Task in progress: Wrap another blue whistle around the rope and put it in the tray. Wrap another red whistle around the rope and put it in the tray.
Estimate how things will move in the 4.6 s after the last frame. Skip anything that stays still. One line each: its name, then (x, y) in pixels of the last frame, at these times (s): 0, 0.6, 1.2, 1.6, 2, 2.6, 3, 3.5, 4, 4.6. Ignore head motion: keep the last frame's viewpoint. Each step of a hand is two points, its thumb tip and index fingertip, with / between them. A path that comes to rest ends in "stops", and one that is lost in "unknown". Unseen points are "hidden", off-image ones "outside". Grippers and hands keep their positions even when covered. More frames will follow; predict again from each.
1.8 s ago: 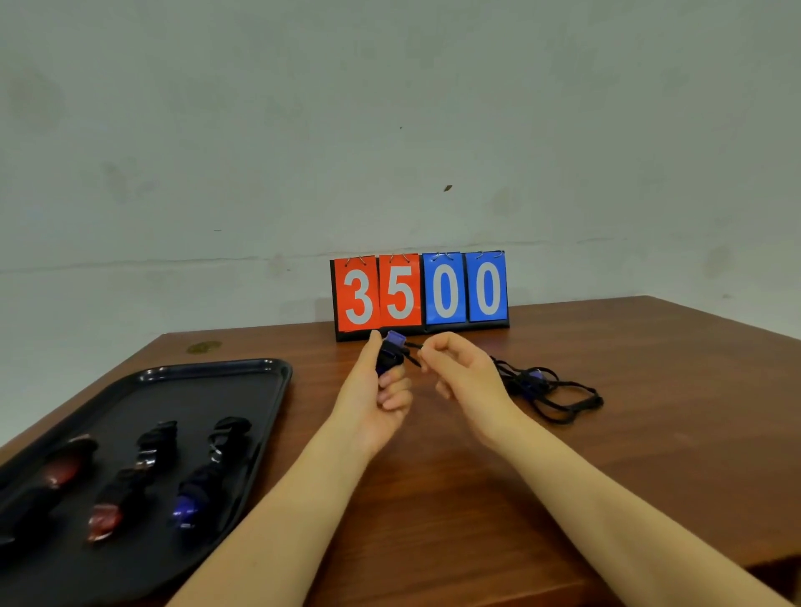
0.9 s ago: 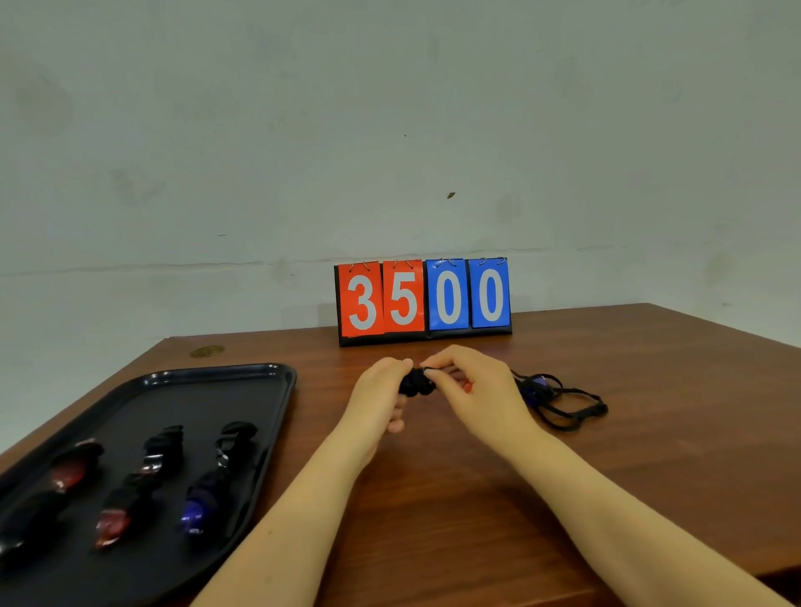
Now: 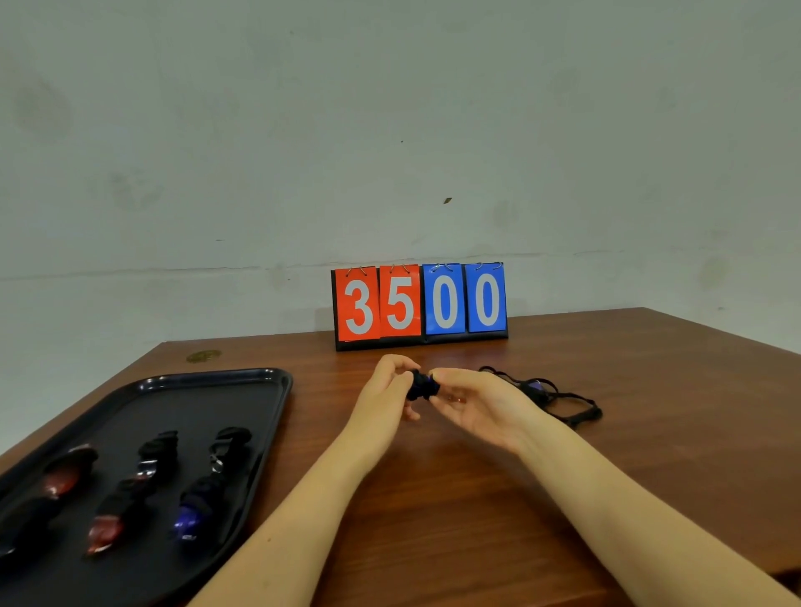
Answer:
blue whistle with black cord: (421, 386) (412, 374) (412, 372) (402, 371) (399, 375) (436, 372) (426, 395) (188, 393) (136, 417) (109, 421)
left hand: (407, 366)/(420, 367) (419, 357)/(420, 362) (410, 357)/(414, 359) (402, 348)/(414, 359) (399, 358)/(415, 362) (397, 361)/(410, 363) (328, 317)/(336, 312) outside outside/(20, 470) outside/(8, 473)
right hand: (432, 377)/(425, 369) (427, 363)/(414, 369) (427, 368)/(419, 366) (426, 368)/(415, 359) (406, 378)/(405, 354) (443, 359)/(441, 340) (416, 378)/(414, 367) (159, 389)/(187, 377) (103, 415)/(122, 416) (113, 387)/(133, 407)

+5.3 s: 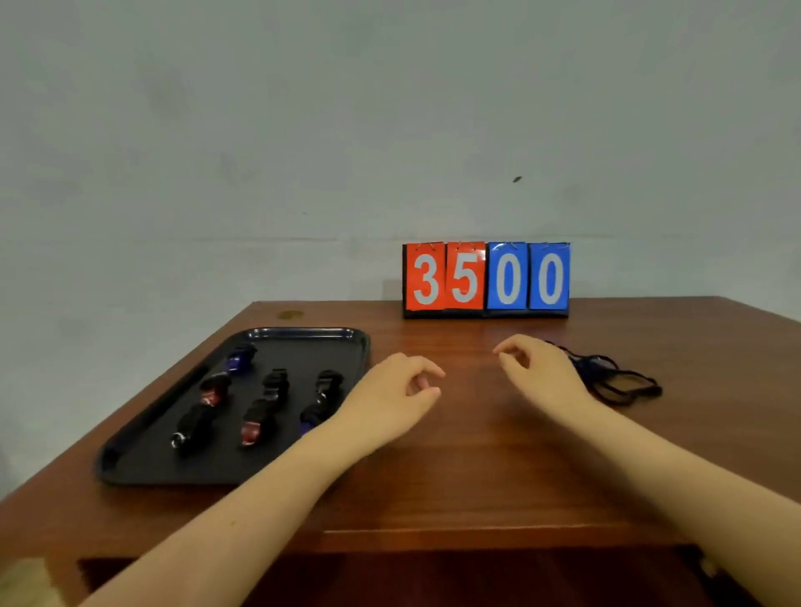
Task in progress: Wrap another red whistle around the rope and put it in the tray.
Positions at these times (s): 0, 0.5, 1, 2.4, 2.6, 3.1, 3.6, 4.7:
red whistle with black cord: (526, 362) (526, 362) (520, 356) (446, 313) (441, 311) (378, 314) (415, 326) (431, 329)
blue whistle with black cord: (588, 368) (588, 368) (588, 368) (588, 368) (588, 368) (582, 365) (607, 360) (607, 360)
left hand: (440, 383)/(451, 372) (523, 359)/(503, 338) (518, 345)/(527, 366) (444, 303)/(459, 312) (439, 299)/(457, 307) (377, 313)/(384, 317) (414, 321)/(421, 332) (431, 323)/(445, 326)
right hand: (502, 354)/(493, 351) (556, 368)/(560, 356) (562, 360)/(561, 362) (473, 368)/(475, 335) (465, 376)/(468, 374) (534, 319)/(557, 345) (588, 302)/(582, 324) (532, 320)/(532, 348)

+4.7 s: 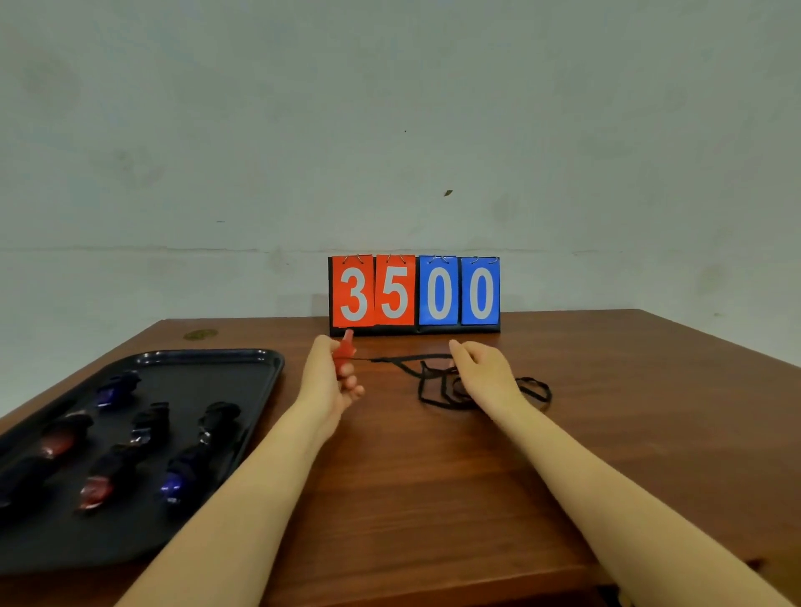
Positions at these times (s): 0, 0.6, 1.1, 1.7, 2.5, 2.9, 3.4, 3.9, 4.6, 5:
red whistle with black cord: (344, 350) (366, 340) (386, 352) (417, 371) (390, 366) (401, 374) (398, 378) (422, 353) (400, 377) (431, 366)
left hand: (342, 344)/(358, 346) (365, 323)/(377, 328) (387, 343)/(388, 338) (421, 359)/(427, 356) (384, 349)/(384, 341) (390, 357)/(391, 347) (390, 360)/(392, 351) (409, 344)/(415, 334) (394, 362)/(395, 345) (418, 352)/(429, 339)
right hand: (452, 338)/(453, 368) (394, 362)/(385, 381) (466, 327)/(456, 340) (460, 329)/(449, 340) (393, 387)/(382, 388) (413, 356)/(408, 364) (419, 346)/(413, 355) (428, 345)/(417, 352) (412, 360)/(407, 376) (434, 334)/(429, 354)

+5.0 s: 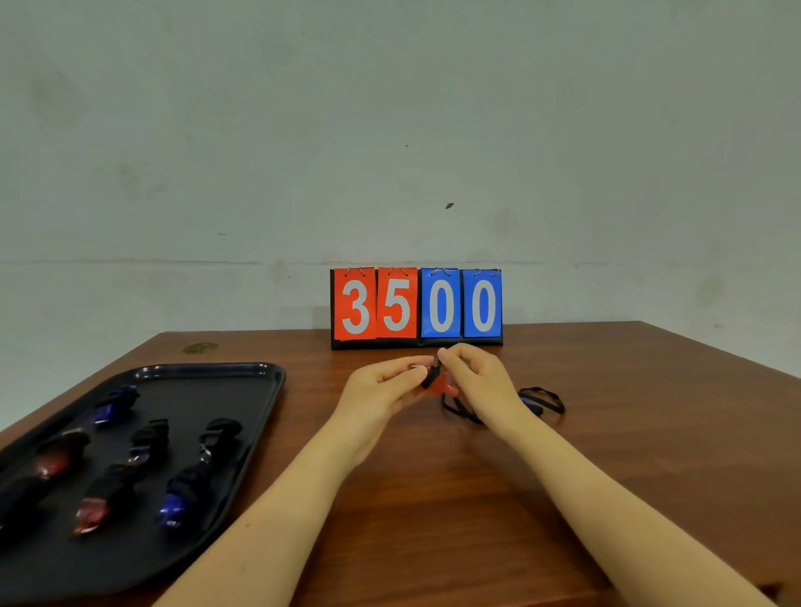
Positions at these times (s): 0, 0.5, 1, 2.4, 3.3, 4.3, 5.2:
red whistle with black cord: (437, 380) (393, 354) (393, 376) (394, 375) (425, 369) (408, 384) (396, 355)
left hand: (424, 366)/(435, 354) (377, 350)/(378, 339) (384, 362)/(388, 351) (383, 357)/(386, 348) (411, 361)/(420, 352) (400, 369)/(402, 360) (382, 357)/(384, 349)
right hand: (439, 348)/(434, 368) (396, 394)/(392, 414) (392, 398)/(386, 411) (398, 395)/(400, 416) (432, 353)/(423, 375) (420, 372)/(413, 376) (413, 373)/(409, 380)

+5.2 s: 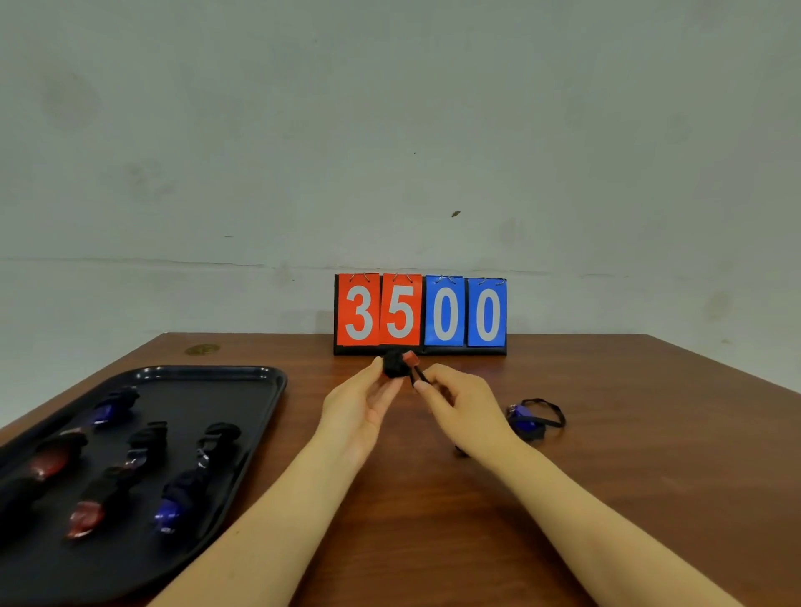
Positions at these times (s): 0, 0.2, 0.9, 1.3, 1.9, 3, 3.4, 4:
red whistle with black cord: (399, 363) (400, 375) (402, 381) (404, 383) (407, 388) (412, 390) (402, 390) (405, 384)
left hand: (385, 364)/(387, 357) (384, 369)/(380, 361) (388, 366)/(385, 356) (393, 368)/(392, 361) (393, 370)/(396, 361) (405, 369)/(419, 381) (394, 369)/(410, 387) (412, 357)/(423, 389)

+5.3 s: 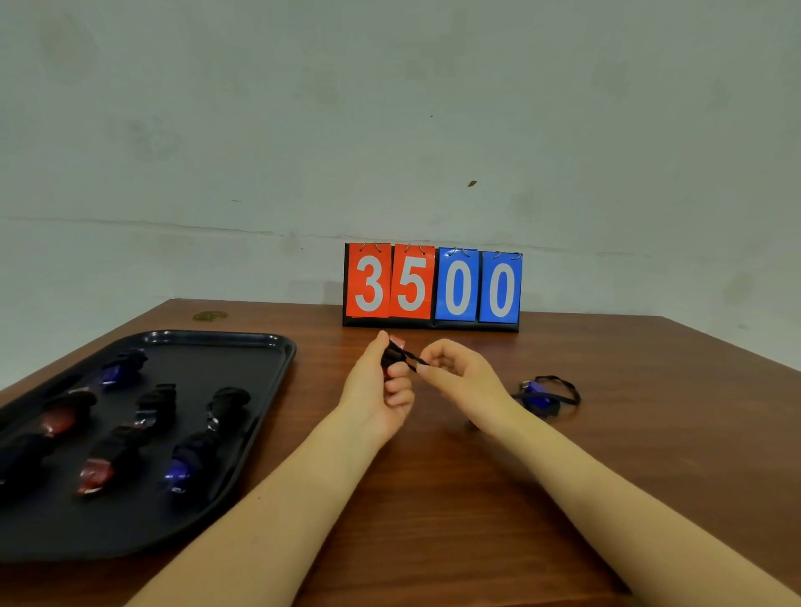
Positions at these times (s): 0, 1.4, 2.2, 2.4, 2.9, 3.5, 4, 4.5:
red whistle with black cord: (393, 354) (420, 356) (418, 355) (417, 357) (421, 362) (402, 343) (417, 352) (422, 360)
left hand: (391, 335)/(408, 349) (411, 340)/(427, 349) (411, 328)/(427, 355) (409, 332)/(426, 358) (422, 338)/(439, 376) (400, 324)/(421, 335) (415, 332)/(440, 348) (417, 336)/(431, 354)
right hand: (418, 366)/(416, 368) (435, 350)/(420, 347) (430, 349)/(418, 346) (427, 352)/(420, 347) (444, 346)/(441, 346) (436, 343)/(424, 346) (447, 336)/(441, 342) (437, 352)/(433, 352)

